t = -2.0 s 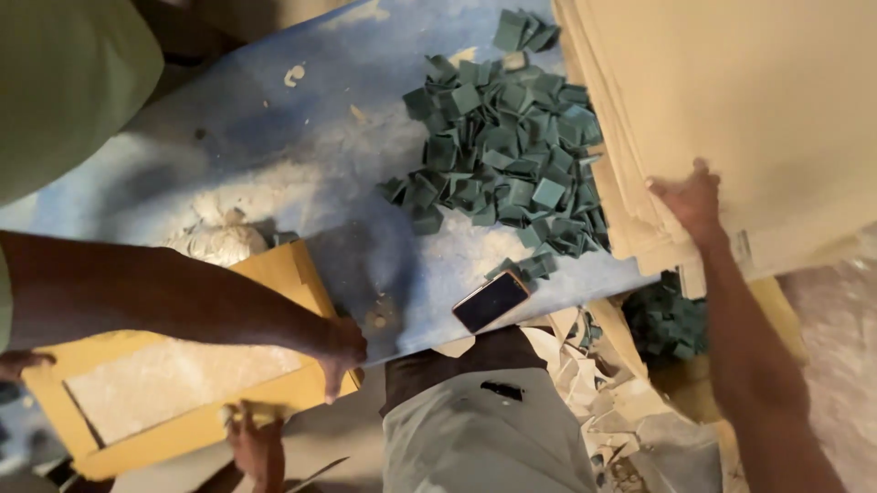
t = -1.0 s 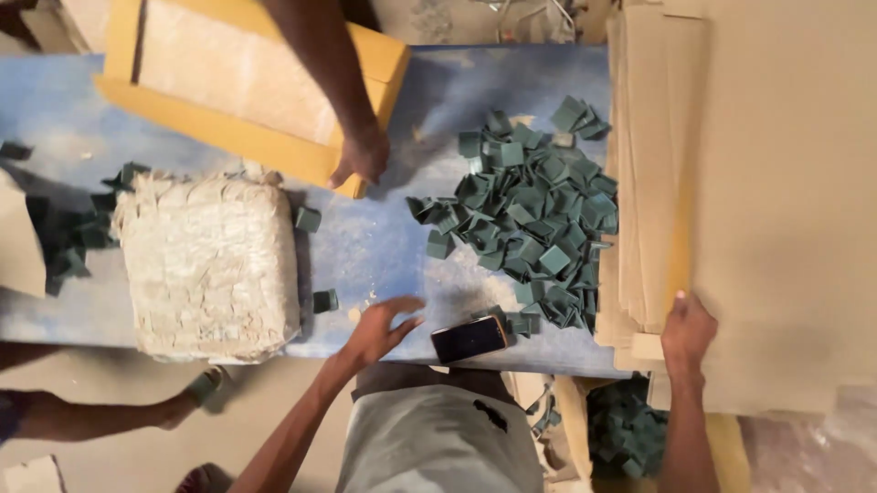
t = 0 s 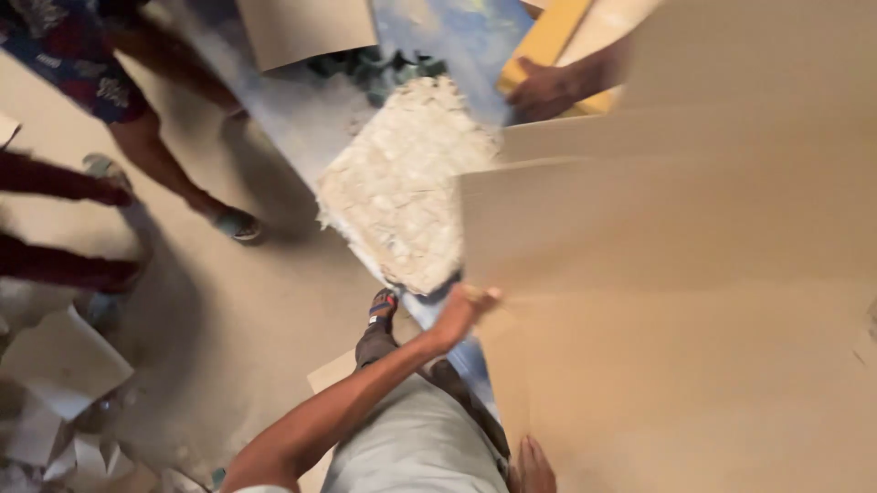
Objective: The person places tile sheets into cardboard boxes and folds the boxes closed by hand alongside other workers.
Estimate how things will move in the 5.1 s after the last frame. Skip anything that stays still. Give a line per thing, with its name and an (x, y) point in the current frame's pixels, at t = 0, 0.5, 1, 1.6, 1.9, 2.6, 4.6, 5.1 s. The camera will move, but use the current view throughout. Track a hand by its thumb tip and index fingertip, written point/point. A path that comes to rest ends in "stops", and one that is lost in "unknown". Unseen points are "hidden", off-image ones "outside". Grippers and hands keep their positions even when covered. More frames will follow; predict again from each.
flat cardboard box blank: (685, 288) (452, 155) (438, 148) (429, 164) (450, 135) (494, 120) stops
green plastic corner protector: hidden hidden hidden hidden hidden hidden (551, 396) (558, 349)
left hand: (497, 291)/(487, 312) (350, 201)/(357, 213) (390, 233)/(360, 185) (403, 211)/(367, 217) (396, 194)/(352, 186) (484, 297)/(466, 256) (556, 402)/(546, 390) (563, 356)/(561, 343)
right hand: (524, 469)/(533, 450) (423, 317)/(428, 300) (412, 269)/(430, 250) (418, 299)/(428, 284) (477, 410)/(481, 405) (607, 464)/(633, 462) unknown

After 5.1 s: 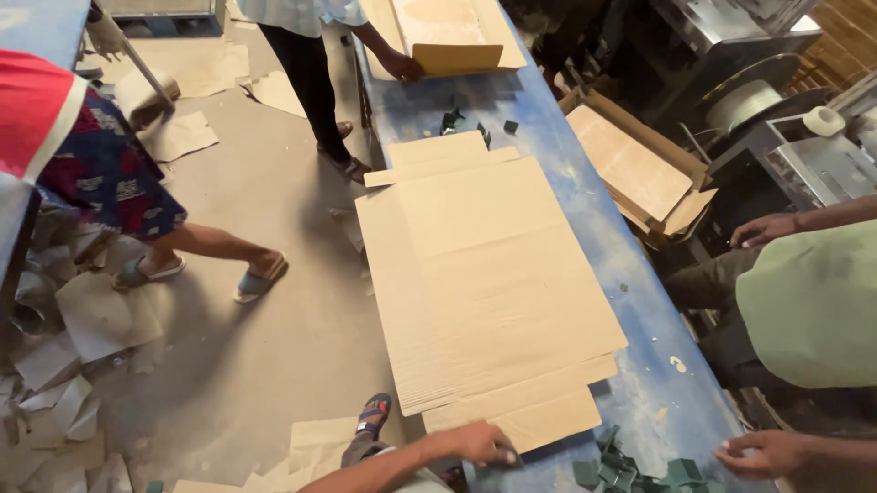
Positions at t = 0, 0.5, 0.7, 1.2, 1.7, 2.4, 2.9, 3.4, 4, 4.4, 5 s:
green plastic corner protector: (507, 456) (346, 349) (300, 416) (315, 399) (354, 384) (330, 372) (325, 357) (366, 354) (392, 332) (383, 312) (382, 189)
green plastic corner protector: hidden (533, 435) (522, 438) (515, 432) (511, 425) (513, 403) hidden hidden (449, 374) (439, 388) (438, 444)
left hand: (510, 460)/(510, 454) (343, 343)/(353, 347) (296, 403)/(304, 413) (317, 393)/(317, 404) (359, 379)/(356, 384) (330, 365)/(331, 376) (323, 351)/(327, 345) (375, 341)/(380, 341) (394, 330)/(401, 328) (379, 309)/(388, 313) (387, 189)/(381, 194)
right hand: (729, 436)/(714, 438) (526, 432)/(523, 432) (514, 431)/(508, 431) (508, 430)/(504, 428) (505, 422)/(502, 419) (504, 401)/(499, 399) (501, 416)/(495, 417) (455, 436)/(446, 440) (454, 374)/(450, 377) (441, 385)/(439, 393) (432, 434)/(430, 435)

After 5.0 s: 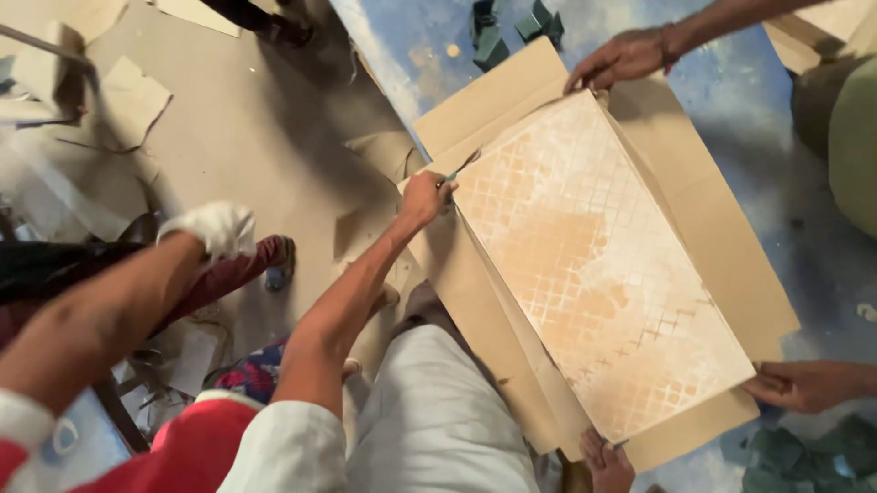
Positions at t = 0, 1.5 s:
green plastic corner protector: (447, 183) (435, 197)
left hand: (456, 183)/(448, 190) (435, 190)/(432, 195)
right hand: (607, 439)/(601, 425) (611, 434)/(621, 439)

